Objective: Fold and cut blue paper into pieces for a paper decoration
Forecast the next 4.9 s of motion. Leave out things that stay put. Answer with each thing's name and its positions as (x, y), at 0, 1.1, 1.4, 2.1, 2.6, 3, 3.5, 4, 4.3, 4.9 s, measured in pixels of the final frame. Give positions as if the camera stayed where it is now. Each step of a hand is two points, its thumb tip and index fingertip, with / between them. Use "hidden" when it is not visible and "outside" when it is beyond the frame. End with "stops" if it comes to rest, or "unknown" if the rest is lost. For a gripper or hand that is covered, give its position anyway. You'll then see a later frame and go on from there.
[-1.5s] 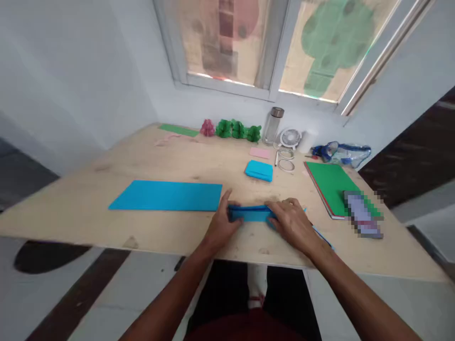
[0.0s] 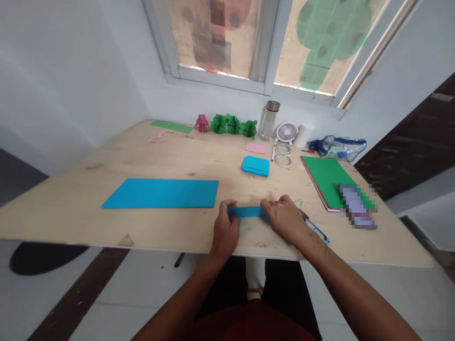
small folded blue paper: (253, 212) (256, 225) (257, 223) (264, 220) (264, 226) (261, 234) (267, 235) (269, 235) stops
left hand: (233, 218)/(235, 204) (252, 215)/(251, 207) (254, 214)/(251, 207) (260, 201)/(259, 185) (265, 200)/(276, 192) (260, 212)/(261, 217) (257, 242)/(262, 247) (261, 242)/(262, 245) (261, 239)/(258, 245) (266, 236)/(264, 244)
right hand: (271, 211)/(266, 212) (264, 218)/(260, 223) (266, 219)/(265, 227) (274, 221)/(270, 219) (275, 222)/(270, 220) (275, 221)/(269, 217) (282, 226)/(275, 216) (278, 280)/(269, 279) (253, 282)/(245, 262) (268, 279)/(259, 277)

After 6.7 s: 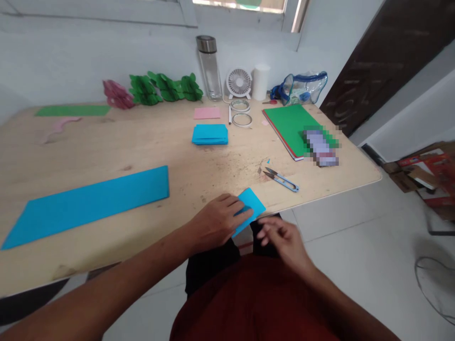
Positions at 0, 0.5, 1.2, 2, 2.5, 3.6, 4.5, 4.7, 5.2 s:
small folded blue paper: (248, 208) (249, 209) (248, 208) (247, 209) (242, 210) (235, 219) (232, 228) stops
light blue thread snips: (282, 179) (280, 178) (282, 221) (277, 217) (266, 221) (260, 224) (261, 225) (260, 224) (257, 222)
left hand: (239, 224)/(252, 216) (246, 215)/(248, 214) (247, 211)/(250, 211) (249, 232)/(251, 215) (235, 231)/(246, 220) (223, 230)/(246, 223) (220, 237)/(243, 231) (220, 234)/(242, 224) (219, 236)/(243, 223)
right hand: (264, 223)/(257, 224) (284, 183)/(282, 178) (294, 222)/(291, 235) (284, 218)/(281, 230) (268, 221)/(275, 240) (259, 229)/(257, 241) (260, 229)/(258, 243) (258, 227)/(257, 243) (255, 225)/(253, 240)

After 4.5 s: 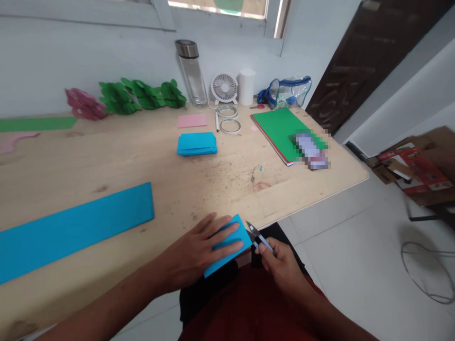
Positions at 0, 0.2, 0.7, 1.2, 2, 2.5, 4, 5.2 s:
light blue thread snips: (260, 239) (259, 238) (256, 236) (264, 225) (265, 235) (258, 231) (256, 234) (254, 238)
left hand: (217, 256)/(242, 247) (217, 254)/(240, 240) (216, 255)/(241, 238) (214, 253)/(241, 241) (223, 293)/(243, 241) (234, 285)/(244, 241) (218, 247)/(222, 245) (214, 267)/(236, 238)
right hand: (260, 243)/(259, 257) (257, 242)/(257, 258) (254, 239)/(253, 255) (265, 229)/(264, 242) (263, 242)/(263, 256) (250, 241)/(258, 251) (254, 242)/(262, 258) (248, 246)/(247, 255)

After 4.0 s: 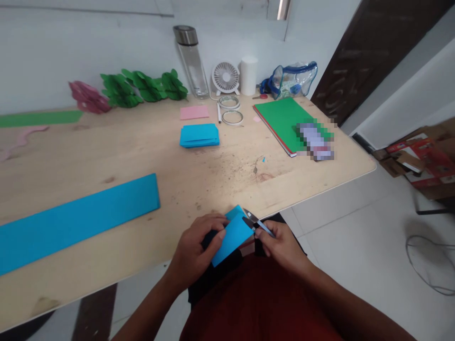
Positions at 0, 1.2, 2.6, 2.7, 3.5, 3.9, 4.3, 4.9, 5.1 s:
small folded blue paper: (232, 235) (234, 236) (231, 229) (216, 215) (220, 181) (221, 180) (220, 181) (204, 133) (201, 130)
light blue thread snips: (258, 224) (256, 227) (280, 196) (274, 173) stops
left hand: (221, 234)/(224, 233) (218, 254)/(239, 227) (213, 251)/(239, 226) (204, 231)/(216, 204) (206, 190)/(213, 176) (205, 188)/(205, 181) (209, 184)/(208, 187) (196, 182)/(192, 169) (179, 191)/(185, 180)
right hand: (256, 231)/(264, 246) (250, 235)/(249, 243) (278, 203)/(272, 204) (280, 182)/(276, 177) (230, 174)/(229, 183) (230, 180)/(227, 183) (227, 181)/(224, 183) (209, 126)/(205, 129) (204, 121)/(197, 122)

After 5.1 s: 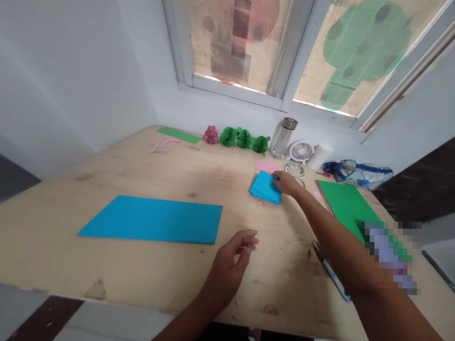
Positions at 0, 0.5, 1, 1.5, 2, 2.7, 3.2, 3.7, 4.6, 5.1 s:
long blue paper sheet: (159, 220) (159, 220) (160, 219) (213, 248) (276, 334) (267, 287) (263, 284) (264, 285) (262, 284) (262, 273)
left hand: (250, 248)/(255, 237) (204, 240)/(209, 226) (205, 237)/(205, 237) (226, 289)/(237, 274) outside/(270, 331) (253, 320)/(264, 282) (256, 317)/(261, 271) (259, 313)/(261, 268) (248, 292)/(261, 264) (240, 286)/(259, 260)
right hand: (276, 183)/(269, 180) (263, 193)/(259, 184) (225, 236)/(216, 231) (263, 284)/(249, 282) outside (287, 305)/(297, 269) (284, 294)/(284, 269) (282, 291)/(283, 270) (284, 290)/(283, 270) (251, 329)/(245, 300)

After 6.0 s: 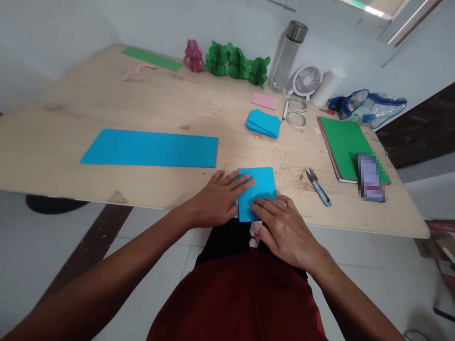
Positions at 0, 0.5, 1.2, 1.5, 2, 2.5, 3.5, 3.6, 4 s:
left hand: (237, 203)/(253, 183) (237, 204)/(252, 181) (231, 225)/(224, 201) (236, 227)/(227, 205) (240, 227)/(228, 205) (244, 225)/(229, 213) (247, 217)/(249, 230) (247, 218)/(249, 231) (246, 218)/(246, 235)
right hand: (255, 223)/(249, 207) (259, 194)/(257, 176) (256, 196)/(253, 177) stops

